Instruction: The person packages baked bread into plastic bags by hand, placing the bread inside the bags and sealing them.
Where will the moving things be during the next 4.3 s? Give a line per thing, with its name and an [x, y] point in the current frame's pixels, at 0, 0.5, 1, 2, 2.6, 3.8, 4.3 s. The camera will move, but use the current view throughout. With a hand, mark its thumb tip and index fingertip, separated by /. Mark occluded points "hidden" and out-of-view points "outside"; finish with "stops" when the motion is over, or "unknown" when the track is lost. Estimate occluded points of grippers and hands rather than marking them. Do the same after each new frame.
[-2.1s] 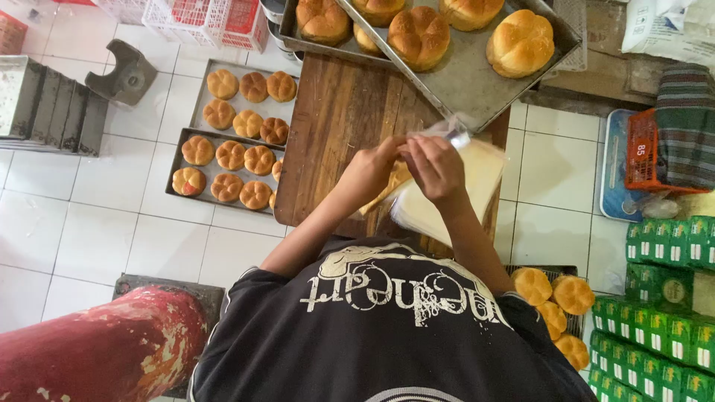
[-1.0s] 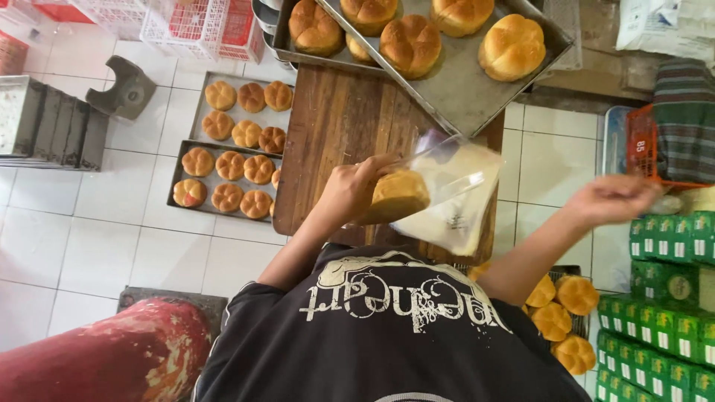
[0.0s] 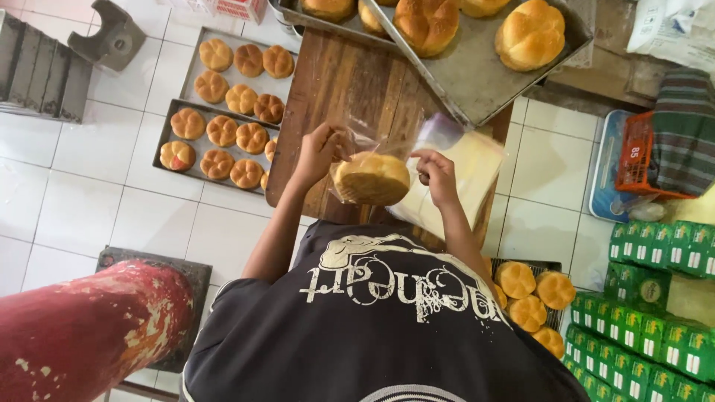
golden bun in clear plastic bag: [371, 179] [378, 167] [378, 169] [375, 168] [491, 71] [481, 80] [481, 80]
left hand: [338, 134]/[346, 129] [349, 136]/[356, 125] [343, 143]/[350, 140] [347, 152]/[348, 147] [456, 51]/[453, 48] [440, 185]/[448, 170] [424, 196]/[425, 193]
right hand: [421, 166]/[413, 155] [424, 146]/[411, 138] [425, 155]/[415, 154] [407, 167]/[411, 167] [514, 111]/[517, 113] [528, 233]/[533, 233] [489, 214]/[488, 214]

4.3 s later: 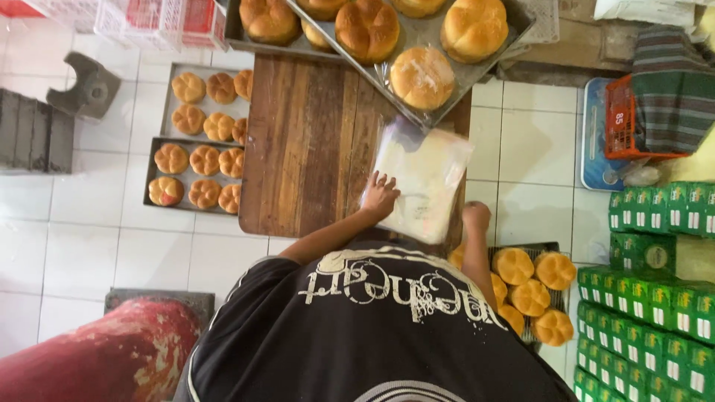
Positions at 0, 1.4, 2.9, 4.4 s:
dark brown flower-shaped bun: [368, 29] [368, 29] [368, 29] [389, 38]
clear plastic bag: hidden [416, 175] [385, 144] [238, 150]
left hand: [397, 196]/[398, 193] [372, 186]/[372, 171] [329, 127]/[326, 112] [258, 165]/[259, 155]
right hand: [468, 203]/[468, 203] [454, 163]/[462, 143] [441, 121]/[431, 122] outside/[417, 12]

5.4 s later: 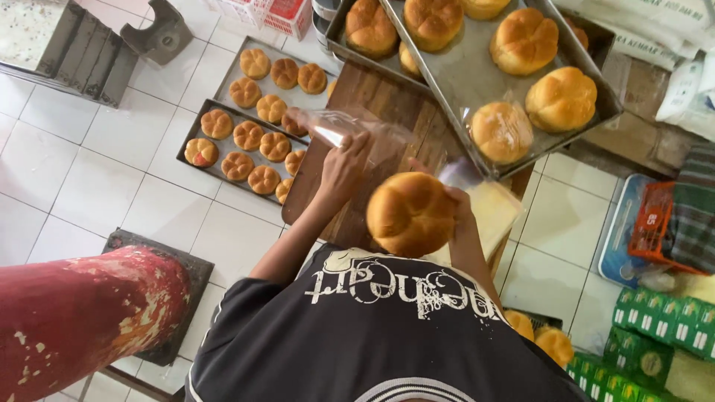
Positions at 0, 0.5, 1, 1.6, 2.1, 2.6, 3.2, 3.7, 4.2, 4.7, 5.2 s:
dark brown flower-shaped bun: [411, 214] [413, 181] [439, 151] [399, 165] [382, 173] [403, 186] [408, 183] [403, 195] [417, 209] [427, 214] [426, 214]
clear plastic bag: [352, 132] [354, 153] [394, 110] [381, 162] [382, 166] [405, 183] [413, 180] [411, 187] [423, 198] [440, 207] [428, 195]
left hand: [362, 156]/[375, 137] [366, 178]/[388, 154] [412, 190]/[429, 170] [402, 176]/[415, 147] [390, 175]/[409, 132] [375, 190]/[379, 150] [385, 167]/[394, 164] [400, 174]/[408, 164] [418, 193]/[431, 170] [409, 197]/[420, 164] [404, 175]/[414, 157]
right hand: [434, 167]/[422, 162] [458, 170]/[439, 164] [478, 191]/[470, 165] [404, 168]/[420, 159] [404, 185]/[417, 180] [453, 179]/[445, 177] [468, 165]/[461, 162] [416, 171]/[420, 165] [435, 171]/[430, 165] [673, 210]/[703, 210] [453, 209]/[463, 190]

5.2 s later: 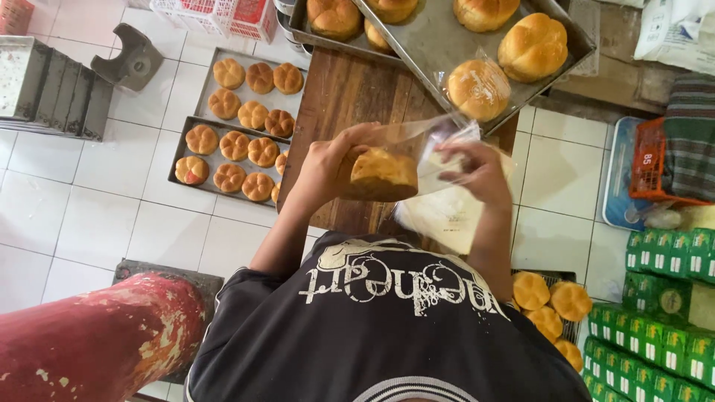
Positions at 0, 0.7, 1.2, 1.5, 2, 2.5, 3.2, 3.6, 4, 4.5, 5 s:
dark brown flower-shaped bun: [380, 174] [382, 163] [381, 180] [378, 179] [378, 174] [383, 170] [395, 120] outside [457, 4] outside outside
clear plastic bag: [397, 163] [386, 156] [382, 175] [379, 176] [379, 171] [383, 168] [395, 118] outside [457, 4] outside outside
left hand: [370, 147]/[377, 126] [363, 152]/[365, 149] [348, 150]/[353, 143] [341, 156]/[349, 139] [345, 147]/[353, 150] [351, 158]/[355, 152] [358, 97]/[369, 96] [410, 5]/[412, 0] [404, 57]/[410, 48] [396, 65]/[406, 30] [388, 173]/[389, 160]
right hand: [433, 177]/[440, 156] [448, 170]/[439, 154] [419, 160]/[413, 148] [419, 155]/[411, 146] [424, 162]/[413, 165] [412, 167]/[412, 164] [419, 142]/[421, 133] [471, 52]/[470, 53] [444, 81]/[443, 89] [440, 108]/[435, 92] [479, 194]/[497, 186]

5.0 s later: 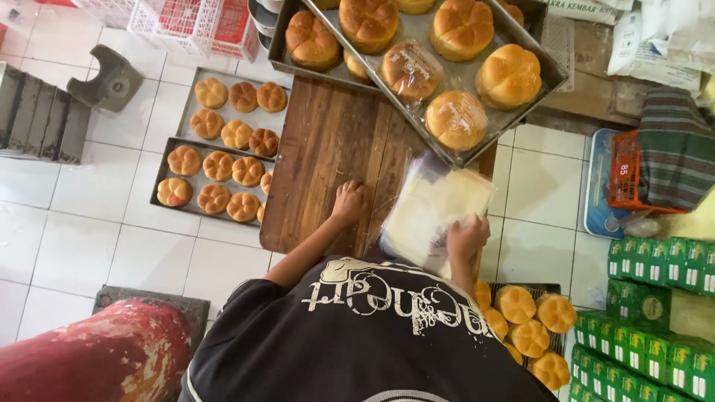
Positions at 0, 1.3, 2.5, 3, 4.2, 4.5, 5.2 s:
clear plastic bag: hidden [425, 202] [413, 197] [410, 192] [382, 205] [384, 191] [327, 168]
left hand: [367, 201]/[367, 188] [372, 218]/[369, 202] [376, 195]/[381, 198] [379, 197]/[388, 185] [350, 191]/[352, 189] [349, 194]/[363, 179] [303, 174]/[309, 133]
right hand: [456, 221]/[473, 212] [465, 215]/[466, 213] [437, 184]/[447, 176] [384, 191]/[382, 193] [419, 187]/[411, 183] [414, 187]/[435, 176] [445, 154]/[446, 144]

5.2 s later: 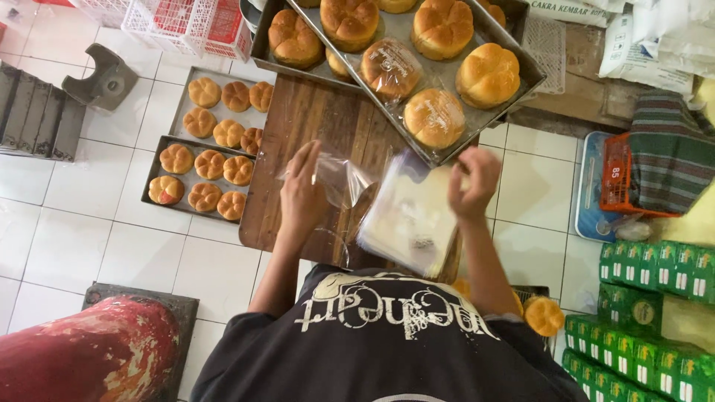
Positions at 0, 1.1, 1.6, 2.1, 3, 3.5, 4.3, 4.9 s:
light golden flower-shaped bun: [488, 75] [460, 72] [489, 75] [396, 222] [401, 191] [425, 204] [369, 172] [352, 179]
clear plastic bag: [338, 179] [300, 207] [311, 178] [337, 188] [324, 161] [372, 118] [335, 184] [341, 178]
left hand: [314, 185]/[321, 145] [263, 215]/[275, 192] [276, 200]/[292, 163] [329, 180]/[350, 148] [344, 202]/[372, 162] [364, 212]/[393, 197] [358, 188]/[365, 149] [351, 199]/[373, 159]
right hand: [457, 166]/[458, 156] [480, 43]/[480, 63] [515, 83]/[502, 77] [460, 197]/[444, 181] [447, 194]/[419, 181] [489, 243]/[466, 204] [386, 173]/[376, 177] [390, 170]/[393, 166]

